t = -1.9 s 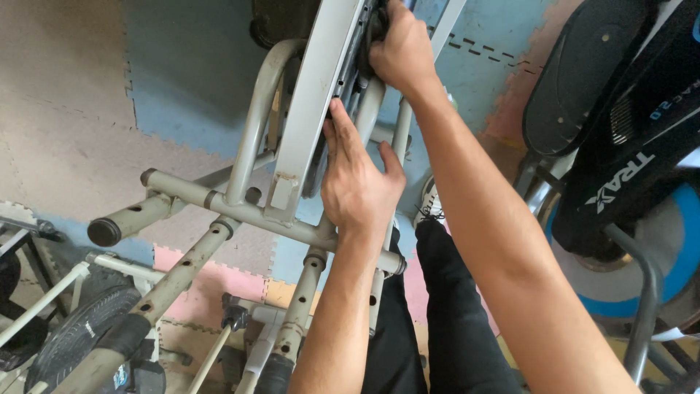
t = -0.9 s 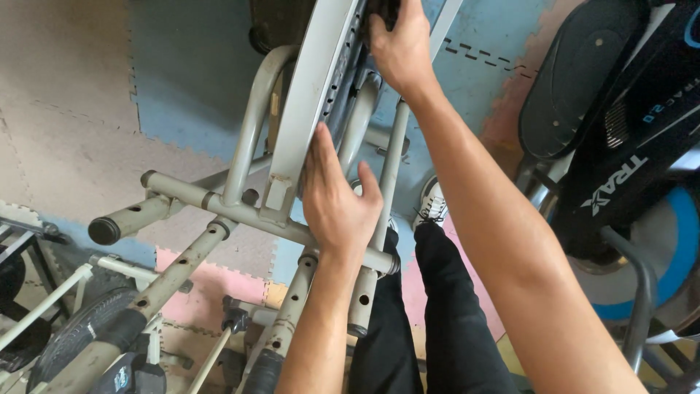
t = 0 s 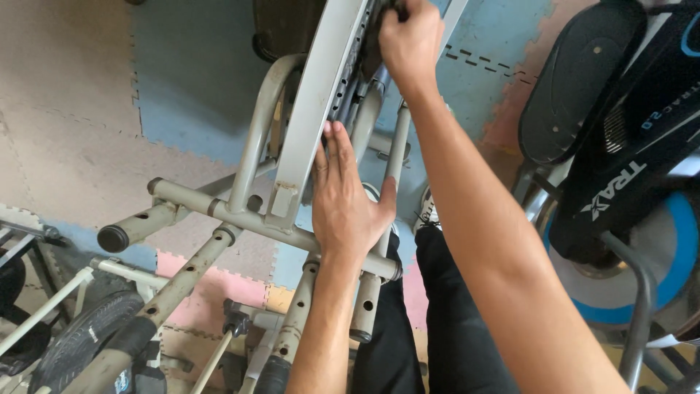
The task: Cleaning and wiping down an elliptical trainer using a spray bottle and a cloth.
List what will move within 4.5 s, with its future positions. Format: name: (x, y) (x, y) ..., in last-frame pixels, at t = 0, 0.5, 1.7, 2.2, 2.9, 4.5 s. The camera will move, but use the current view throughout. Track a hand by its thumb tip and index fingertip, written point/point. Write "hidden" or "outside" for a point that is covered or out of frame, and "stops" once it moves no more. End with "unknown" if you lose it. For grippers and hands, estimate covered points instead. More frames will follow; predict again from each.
gray-brown cleaning cloth: (385, 20) (362, 77) (372, 29) (353, 74) (352, 79) hidden
left hand: (388, 180)/(333, 122) (405, 178)/(333, 119) (399, 179)/(332, 120) (397, 179)/(332, 119) (393, 175)/(330, 118) (385, 183)/(330, 119)
right hand: (392, 9)/(393, 7) (361, 101)/(372, 98) (367, 71)/(361, 55) (357, 104)/(349, 93) (369, 106)/(359, 99) unknown

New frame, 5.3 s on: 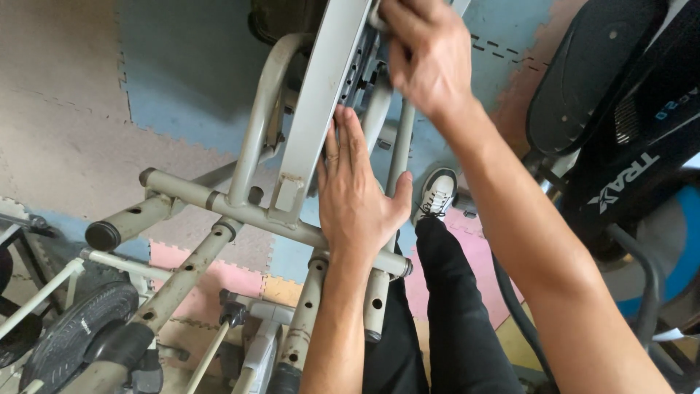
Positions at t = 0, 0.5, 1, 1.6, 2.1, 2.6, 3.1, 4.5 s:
gray-brown cleaning cloth: (380, 15) (378, 23) (379, 43) (391, 8) (361, 42) (376, 12) (386, 3) (356, 63)
left hand: (404, 177)/(343, 110) (404, 176)/(343, 108) (402, 177)/(342, 107) (407, 150)/(355, 93) (390, 167)/(334, 110) (390, 166)/(332, 104) (386, 168)/(333, 102) (398, 173)/(343, 101)
right hand: (409, 47)/(386, 13) (391, 57)/(376, 31) (376, 57)/(383, 39) (382, 12)/outside (368, 80)/(358, 47) (377, 35)/(382, 6) (384, 10)/outside (371, 87)/(369, 73)

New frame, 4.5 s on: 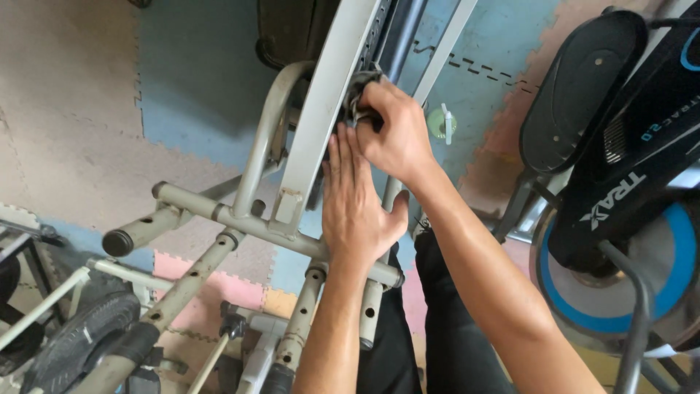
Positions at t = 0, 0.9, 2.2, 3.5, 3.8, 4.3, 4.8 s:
gray-brown cleaning cloth: (360, 94) (370, 77) (389, 39) (388, 22) (364, 84) (377, 56) (370, 68)
left hand: (398, 196)/(347, 129) (401, 193)/(345, 128) (404, 195)/(340, 132) (415, 193)/(341, 132) (398, 202)/(344, 130) (394, 205)/(341, 133) (394, 207)/(344, 132)
right hand: (374, 116)/(372, 103) (372, 112)/(361, 95) (400, 60)/(378, 30) (390, 44)/(390, 17) (368, 111)/(366, 92) (377, 99)/(367, 91) (372, 103)/(362, 89)

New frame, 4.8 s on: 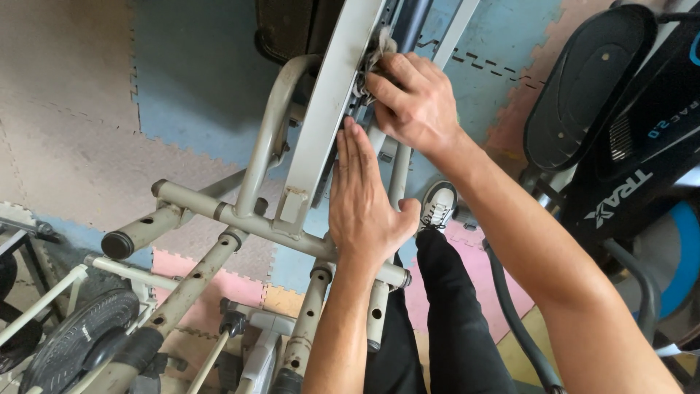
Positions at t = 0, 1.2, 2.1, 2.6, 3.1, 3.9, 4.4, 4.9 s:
gray-brown cleaning cloth: (377, 57) (498, 131) (499, 195) (510, 197) (511, 196) (514, 193) (564, 175) (592, 94)
green spray bottle: (454, 116) (454, 116) (450, 137) (524, 193) (574, 244) (552, 161) (535, 172) (538, 139)
left hand: (400, 199)/(351, 122) (493, 206)/(461, 152) (453, 142)/(442, 132) (515, 208)/(508, 199) (570, 258)/(572, 212) (551, 171)/(565, 140) (529, 178)/(537, 156) (533, 151)/(533, 108)
right hand: (379, 94)/(369, 79) (501, 145)/(509, 135) (504, 203)/(508, 194) (513, 198)/(516, 189) (505, 204)/(491, 195) (534, 181)/(523, 175) (584, 165)/(574, 163) (580, 126)/(594, 92)

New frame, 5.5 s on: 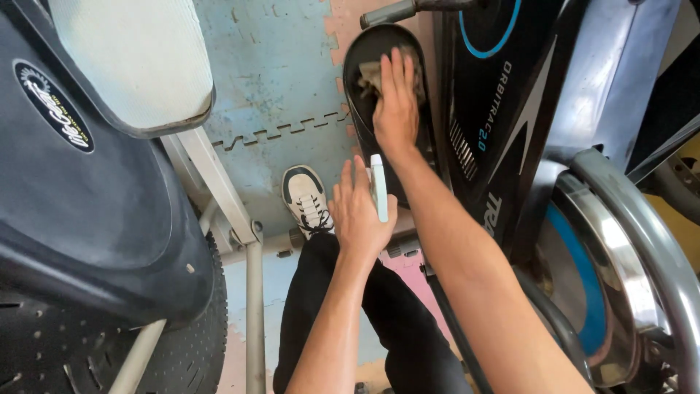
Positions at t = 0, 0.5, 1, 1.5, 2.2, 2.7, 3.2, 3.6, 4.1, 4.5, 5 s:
gray-brown cleaning cloth: (385, 74) (413, 146) (386, 64) (425, 161) (389, 81) (388, 124) (399, 130) (377, 103) (416, 174) (393, 115) (411, 146)
green spray bottle: (377, 195) (385, 196) (388, 198) (390, 199) (390, 199) (387, 196) (383, 195) (379, 197) (380, 210) (365, 219) (370, 217)
left hand: (387, 201)/(354, 158) (386, 204)/(364, 157) (389, 208)/(366, 158) (392, 205)/(367, 158) (393, 206)/(367, 158) (390, 203)/(364, 158) (389, 203)/(362, 159) (384, 200)/(358, 159) (383, 218)/(384, 171) (379, 225)/(383, 189) (381, 221)/(383, 183)
right hand: (393, 98)/(386, 56) (405, 168)/(403, 139) (389, 96)/(374, 65) (417, 185)/(422, 172) (375, 97)/(367, 76) (376, 142)/(369, 121) (379, 149)/(368, 121) (360, 129)/(355, 92) (402, 188)/(404, 164) (372, 130)/(368, 104) (393, 157)/(392, 129)

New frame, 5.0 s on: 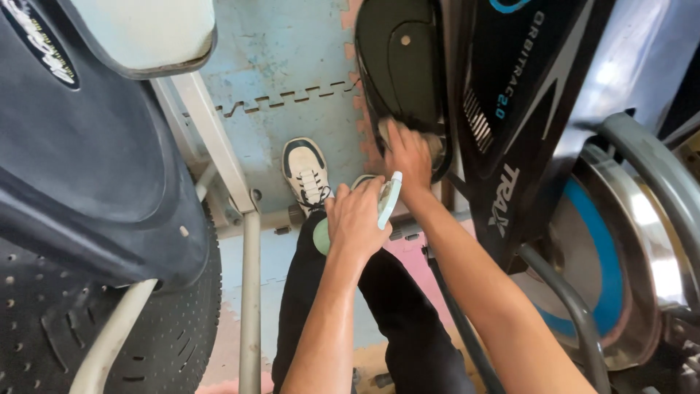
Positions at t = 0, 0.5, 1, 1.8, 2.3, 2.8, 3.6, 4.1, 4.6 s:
gray-brown cleaning cloth: (409, 138) (418, 167) (430, 104) (403, 141) (437, 154) (406, 104) (409, 127) (412, 129) (416, 145)
green spray bottle: (366, 212) (363, 212) (357, 219) (364, 211) (367, 212) (373, 198) stops
left hand: (377, 217)/(380, 178) (371, 216)/(379, 183) (372, 218)/(375, 192) (377, 216)/(374, 179) (377, 220)/(378, 171) (376, 207)/(368, 162) stops
right hand: (390, 149)/(390, 120) (398, 181)/(394, 156) (433, 112)/(427, 89) (382, 166)/(383, 148) (426, 185)/(428, 179) (414, 126)/(399, 103) (393, 154)/(402, 112) (405, 141)/(412, 126) (399, 160)/(406, 143)

